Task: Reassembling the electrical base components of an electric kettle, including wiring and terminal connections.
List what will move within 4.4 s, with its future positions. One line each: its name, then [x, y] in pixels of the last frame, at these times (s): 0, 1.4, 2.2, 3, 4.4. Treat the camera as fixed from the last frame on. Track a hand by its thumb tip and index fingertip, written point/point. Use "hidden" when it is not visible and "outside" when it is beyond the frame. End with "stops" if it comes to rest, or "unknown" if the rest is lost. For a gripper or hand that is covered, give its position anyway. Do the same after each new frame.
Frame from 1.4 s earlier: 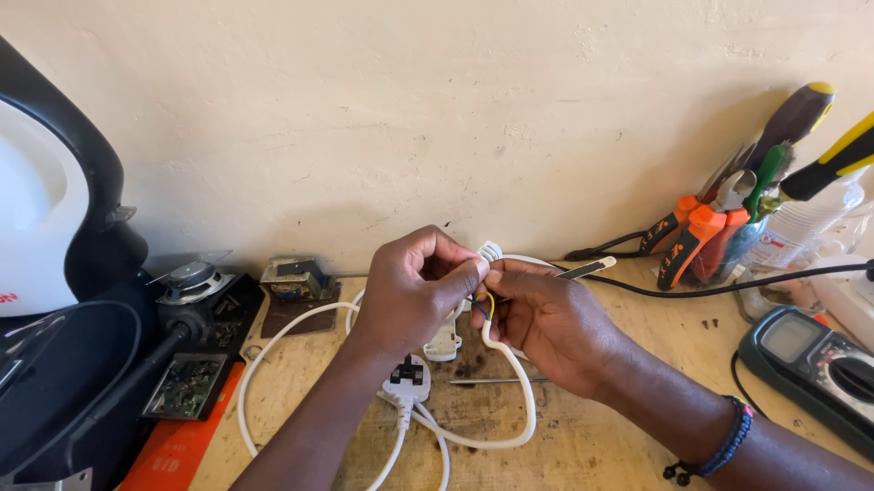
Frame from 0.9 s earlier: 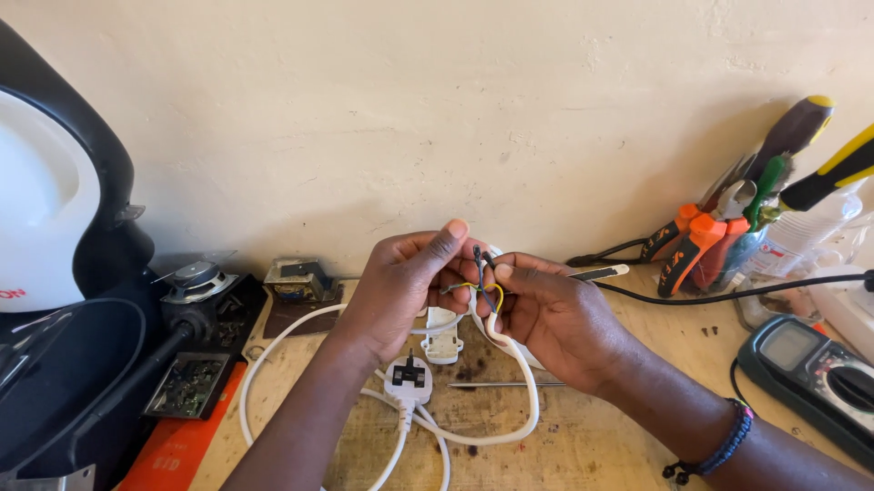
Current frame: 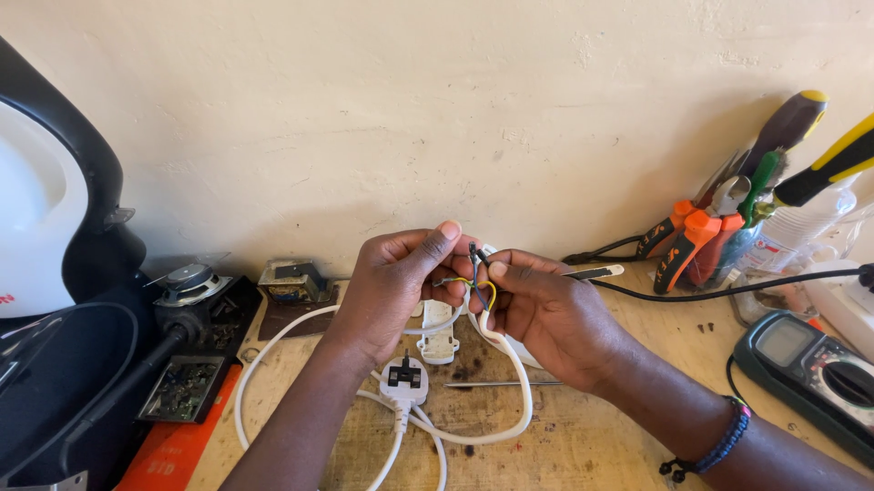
white power cord with plug: [522, 371] [532, 370] [530, 376] [520, 383] [479, 344]
metal tweezers: [574, 276] [562, 278] [571, 286] [563, 283] [610, 222]
left hand: [453, 225]/[472, 246] [491, 268]/[489, 259] [487, 284]/[480, 282] [476, 282]/[483, 281] [404, 233]/[418, 225]
right hand: [494, 266]/[478, 273] [490, 287]/[492, 256] [494, 269]/[487, 264] [492, 268]/[490, 268] [549, 226]/[539, 207]

